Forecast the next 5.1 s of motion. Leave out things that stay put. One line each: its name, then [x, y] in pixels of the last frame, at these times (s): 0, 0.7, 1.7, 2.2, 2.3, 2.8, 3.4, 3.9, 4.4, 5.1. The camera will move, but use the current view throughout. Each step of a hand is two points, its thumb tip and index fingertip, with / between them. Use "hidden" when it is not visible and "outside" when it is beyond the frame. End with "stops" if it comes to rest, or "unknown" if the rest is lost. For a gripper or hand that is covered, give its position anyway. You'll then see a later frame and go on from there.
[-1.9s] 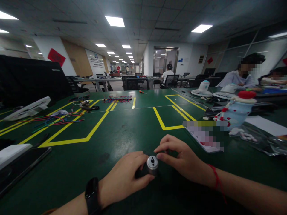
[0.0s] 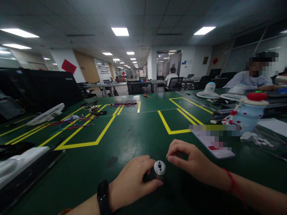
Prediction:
small metal nut: [167, 157] [167, 176] [159, 166] [159, 166] [159, 166] [167, 174] [169, 176] hidden hidden hidden
left hand: [162, 183]/[154, 178] [161, 184]/[154, 177] [161, 181]/[155, 177] [160, 182]/[154, 178] [160, 182]/[155, 178] [160, 181]/[155, 178] [160, 180]/[155, 177] [160, 181]/[155, 178] [159, 181]/[158, 175] [159, 182]/[160, 173]
right hand: [168, 159]/[169, 161] [171, 178]/[169, 175] [178, 138]/[175, 136] [170, 149]/[168, 148] [164, 162]/[161, 155] [171, 177]/[169, 174] [179, 136]/[177, 137] [171, 187]/[168, 175] [160, 169]/[157, 168] [163, 167]/[155, 167]

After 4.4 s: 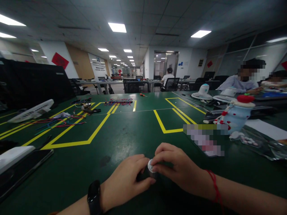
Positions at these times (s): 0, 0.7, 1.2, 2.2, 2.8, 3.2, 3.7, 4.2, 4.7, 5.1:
small metal nut: hidden hidden hidden [153, 162] [154, 162] [154, 164] [154, 164] [157, 154] [161, 173] [161, 171]
right hand: [154, 168]/[150, 167] [156, 166]/[148, 166] [156, 168]/[150, 165] [156, 162]/[154, 164] [156, 164]/[156, 164] [168, 139]/[167, 141] [165, 150]/[161, 148] [159, 156]/[158, 156] [164, 177]/[161, 172] [171, 139]/[170, 140]

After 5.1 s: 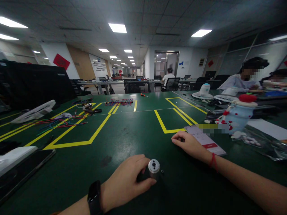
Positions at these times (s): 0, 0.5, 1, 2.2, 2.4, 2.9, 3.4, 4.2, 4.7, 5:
small metal nut: [162, 171] [161, 174] [155, 164] [161, 166] [162, 172] [163, 172] [157, 159] [154, 164] stops
right hand: [172, 139]/[171, 140] [165, 178]/[163, 172] [160, 165]/[153, 162] [163, 166]/[163, 165] [164, 176]/[162, 173] [171, 141]/[170, 142] [159, 161]/[156, 159] [173, 137]/[170, 136] [164, 165]/[155, 157] [161, 167]/[154, 162]

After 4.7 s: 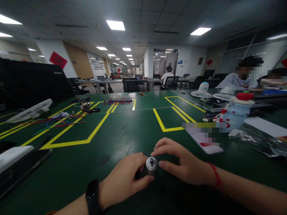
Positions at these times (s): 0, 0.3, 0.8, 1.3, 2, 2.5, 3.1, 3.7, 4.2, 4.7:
small metal nut: [152, 162] [152, 162] [159, 157] [161, 172] [156, 153] [153, 162] [152, 161] [159, 170] [161, 171] [161, 172]
right hand: [161, 163]/[152, 155] [158, 165]/[152, 160] [161, 160]/[160, 159] [167, 146]/[164, 146] [157, 156]/[156, 155] [164, 141]/[161, 140] [154, 167]/[152, 163] [164, 175]/[161, 171] [172, 134]/[169, 135] [163, 179]/[162, 170]

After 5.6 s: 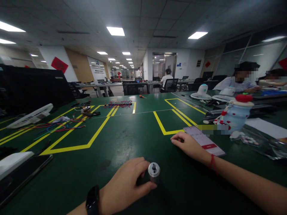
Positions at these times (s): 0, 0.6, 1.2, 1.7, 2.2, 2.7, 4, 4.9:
small metal nut: [154, 168] [154, 168] [163, 177] [164, 176] [162, 177] [154, 166] [153, 165] [162, 177]
right hand: [172, 139]/[170, 139] [156, 173]/[153, 170] [167, 183]/[163, 178] [174, 138]/[173, 140] [165, 181]/[164, 175] [157, 169]/[154, 166] [156, 166]/[154, 163] [165, 159]/[163, 158]

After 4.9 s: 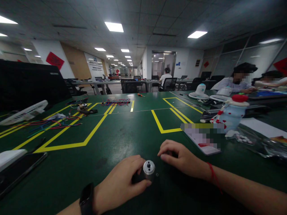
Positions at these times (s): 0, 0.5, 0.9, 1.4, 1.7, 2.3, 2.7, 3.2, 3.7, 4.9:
small metal nut: [157, 175] [157, 175] [153, 158] [149, 166] [149, 166] [148, 164] [153, 155] [155, 173] [154, 157] [148, 164]
right hand: [161, 157]/[158, 157] [164, 153]/[162, 151] [154, 161]/[153, 158] [164, 141]/[161, 138] [167, 140]/[164, 140] [151, 164]/[151, 164] [155, 157]/[155, 159] [158, 175]/[155, 172] [155, 161]/[153, 158] [149, 165]/[148, 165]

